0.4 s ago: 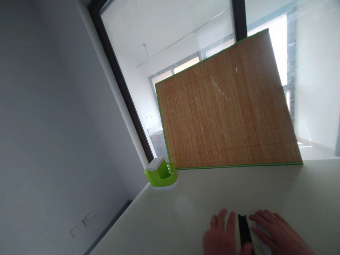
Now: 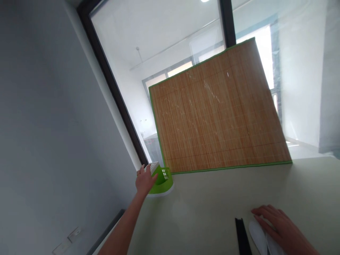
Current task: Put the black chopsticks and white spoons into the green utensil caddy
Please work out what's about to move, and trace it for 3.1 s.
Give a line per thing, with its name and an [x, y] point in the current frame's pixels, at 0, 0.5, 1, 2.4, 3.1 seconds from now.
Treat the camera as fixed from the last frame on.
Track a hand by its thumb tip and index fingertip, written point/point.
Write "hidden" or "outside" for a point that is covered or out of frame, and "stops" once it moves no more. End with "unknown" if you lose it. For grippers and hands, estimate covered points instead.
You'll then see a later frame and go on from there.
green utensil caddy: [160, 181] [158, 182] [193, 183] [248, 189] [248, 189]
left hand: [156, 173]/[150, 165] [153, 175]/[146, 169] [190, 168]/[183, 160] [244, 248]/[235, 245] [232, 246]/[230, 242]
right hand: [256, 220]/[251, 215] [259, 213]/[255, 212] [260, 212]/[255, 211] [253, 223]/[247, 223] [245, 244]/[244, 247]

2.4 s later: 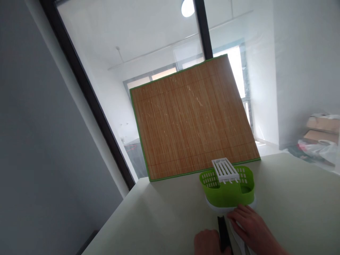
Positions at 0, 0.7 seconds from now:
left hand: [227, 246]/[219, 246] [216, 247]/[215, 243]
right hand: [233, 219]/[229, 220] [228, 243]/[226, 246]

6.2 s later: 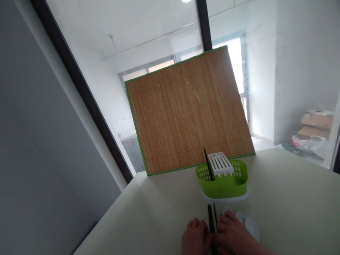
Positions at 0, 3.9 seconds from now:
pair of black chopsticks: [216, 219] [207, 166]
left hand: [208, 236]/[207, 232] [197, 161]/[196, 161]
right hand: [219, 247]/[218, 246] [219, 221]/[216, 223]

